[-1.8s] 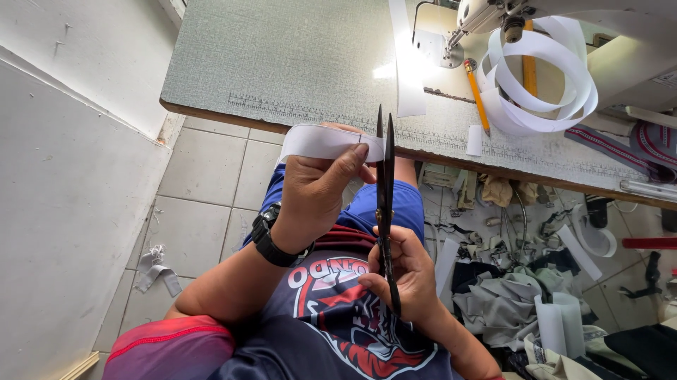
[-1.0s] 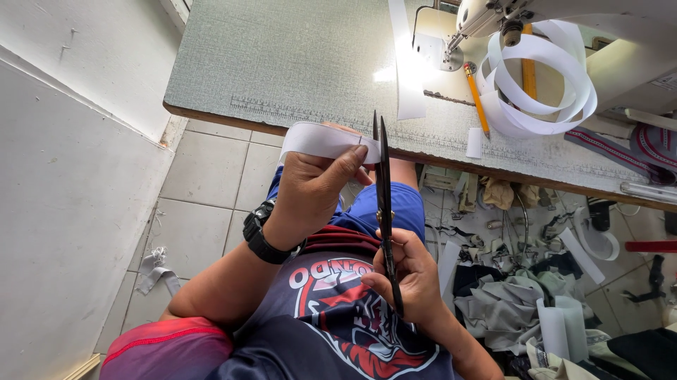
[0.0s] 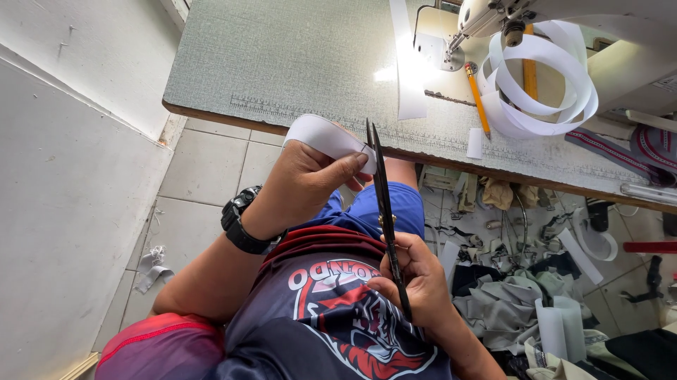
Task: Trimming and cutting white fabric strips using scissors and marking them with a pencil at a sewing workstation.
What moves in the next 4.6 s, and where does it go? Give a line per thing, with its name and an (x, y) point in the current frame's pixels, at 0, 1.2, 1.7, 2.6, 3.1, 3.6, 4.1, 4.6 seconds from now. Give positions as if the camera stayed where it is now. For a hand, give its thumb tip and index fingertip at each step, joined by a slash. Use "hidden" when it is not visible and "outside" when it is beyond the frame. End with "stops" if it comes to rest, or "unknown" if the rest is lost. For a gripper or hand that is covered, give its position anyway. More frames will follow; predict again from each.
white fabric strip with pencil marks: (323, 134) (327, 134) (328, 134) (326, 138) (334, 145) (335, 143) (338, 85) (352, 118)
left hand: (365, 158)/(366, 170) (363, 172)/(364, 188) (361, 175)/(362, 187) (355, 180)/(354, 197) (351, 171)/(356, 177) (354, 172)/(356, 178) (356, 142)/(342, 84) (367, 164)/(357, 107)
right hand: (369, 283)/(383, 236) (378, 290)/(386, 247) (380, 293)/(387, 250) (379, 294)/(387, 255) (373, 290)/(383, 256) (370, 289)/(380, 254) (369, 283)/(381, 248) (369, 279)/(382, 241)

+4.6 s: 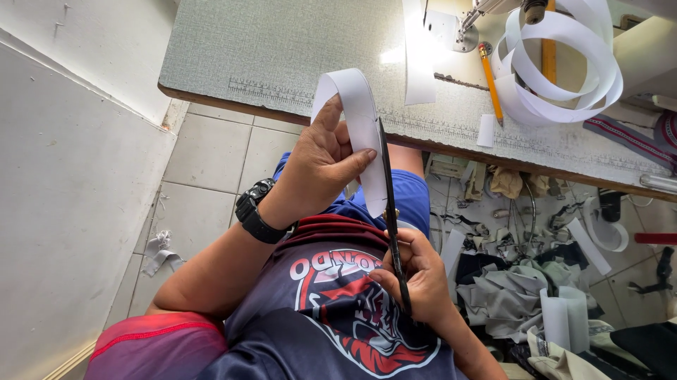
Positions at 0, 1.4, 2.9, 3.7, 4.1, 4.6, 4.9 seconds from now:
white fabric strip with pencil marks: (357, 103) (355, 105) (362, 123) (366, 128) (360, 143) (363, 136) (367, 165)
left hand: (372, 154)/(362, 92) (368, 132)/(359, 80) (372, 152)/(364, 103) (375, 152)/(371, 108) (360, 124)/(362, 99) (371, 149)/(366, 111) (369, 143)/(368, 113)

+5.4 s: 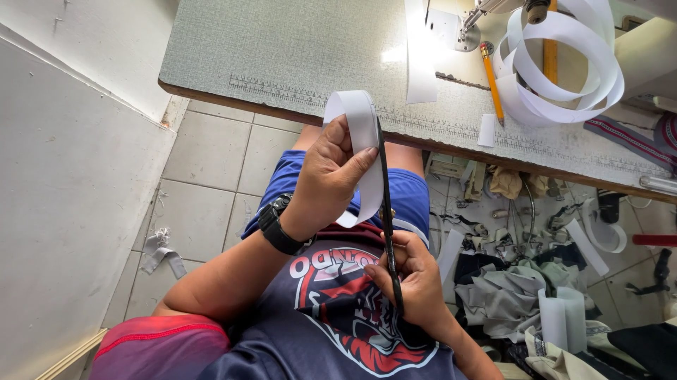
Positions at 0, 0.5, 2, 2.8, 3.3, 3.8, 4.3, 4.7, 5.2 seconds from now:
white fabric strip with pencil marks: (370, 177) (368, 174) (369, 173) (368, 173) (367, 167) (367, 171) (367, 173) (356, 162) (367, 173)
left hand: (373, 151)/(372, 118) (371, 148)/(373, 115) (369, 144)/(364, 159) (368, 142)/(375, 152) (366, 131)/(366, 143) (365, 138)/(371, 148) (364, 142)/(364, 159) (354, 120)/(353, 139) (365, 142)/(360, 163)

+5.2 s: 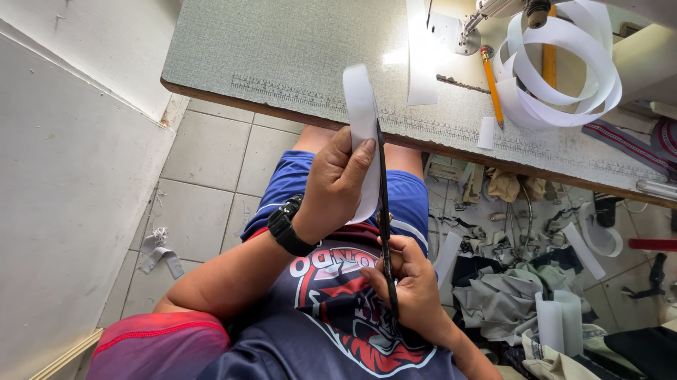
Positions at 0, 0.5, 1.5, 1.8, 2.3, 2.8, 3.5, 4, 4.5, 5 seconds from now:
black tailor scissors: (384, 217) (384, 220) (380, 221) (380, 221) (382, 219) (384, 219) (385, 217) (387, 216) (396, 213) (397, 213)
white fabric strip with pencil marks: (370, 174) (368, 172) (364, 181) (365, 181) (362, 191) (366, 200) (366, 205) (366, 215) (369, 233) (358, 231)
left hand: (369, 143)/(363, 164) (365, 135)/(367, 150) (361, 140)/(350, 162) (361, 141)/(351, 162) (361, 147)/(355, 166) (363, 143)/(357, 165) (367, 144)/(353, 168) (372, 151)/(356, 176) (385, 170)/(367, 188) (384, 167)/(362, 185)
right hand: (364, 271)/(380, 244) (364, 274)/(380, 243) (363, 275)/(377, 244) (362, 276)/(377, 244) (363, 274)/(378, 244) (364, 274)/(378, 242) (364, 272)/(380, 241) (365, 272)/(382, 239) (370, 271)/(388, 230) (373, 271)/(391, 233)

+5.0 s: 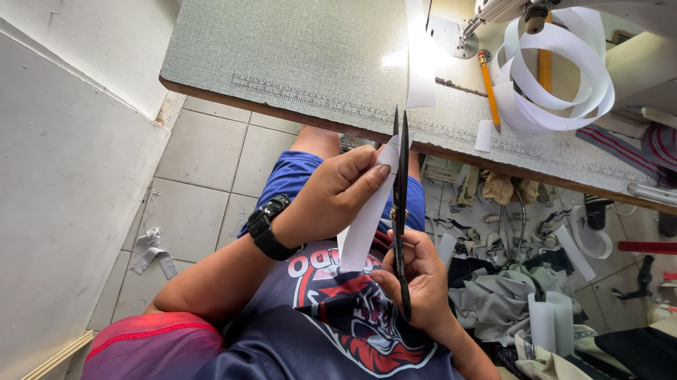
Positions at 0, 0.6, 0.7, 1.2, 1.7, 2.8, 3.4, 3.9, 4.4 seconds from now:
black tailor scissors: (399, 214) (400, 217) (400, 218) (401, 222) (434, 216) (363, 32) stops
white fabric strip with pencil marks: (360, 232) (345, 218) (343, 217) (319, 212) (300, 203) (306, 238) (278, 252) (308, 259) (380, 187)
left hand: (386, 169)/(364, 187) (381, 168)/(349, 180) (380, 169)/(347, 180) (374, 169)/(340, 177) (368, 163)/(337, 170) (306, 189)/(316, 198) (193, 98)/(234, 110) (320, 152)/(331, 156) (380, 203)/(381, 196)
right hand: (373, 272)/(391, 234) (375, 276)/(392, 239) (376, 279)/(392, 239) (380, 283)/(397, 244) (411, 274)/(427, 243) (339, 98)/(354, 40) (370, 232)/(361, 231) (356, 264)/(338, 258) (376, 219)/(378, 192)

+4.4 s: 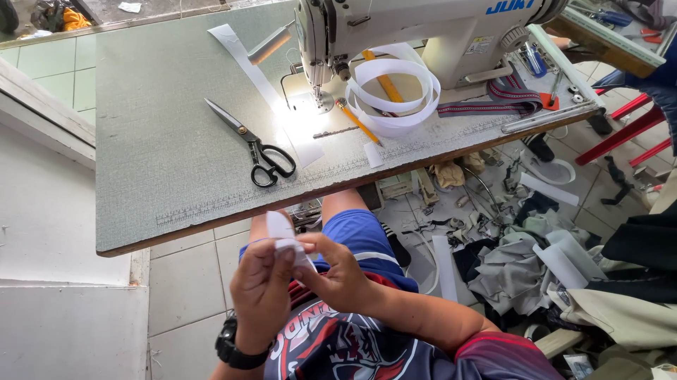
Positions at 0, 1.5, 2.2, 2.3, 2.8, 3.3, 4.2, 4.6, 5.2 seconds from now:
white fabric strip with pencil marks: (286, 243) (305, 278) (312, 265) stops
left hand: (288, 255)/(288, 249) (295, 236)/(291, 234) (317, 236)/(311, 239) (317, 236)/(313, 238) (313, 237)/(310, 239) (320, 241)/(315, 245) (320, 241)/(316, 248) (322, 240)/(320, 244) (313, 242)/(314, 247)
right hand: (296, 269)/(292, 246) (303, 252)/(303, 258) (327, 220)/(322, 223) (329, 221)/(323, 225) (330, 226)/(321, 228) (330, 226)/(324, 226) (331, 226)/(327, 230) (330, 225)/(330, 233) (343, 215)/(332, 218)

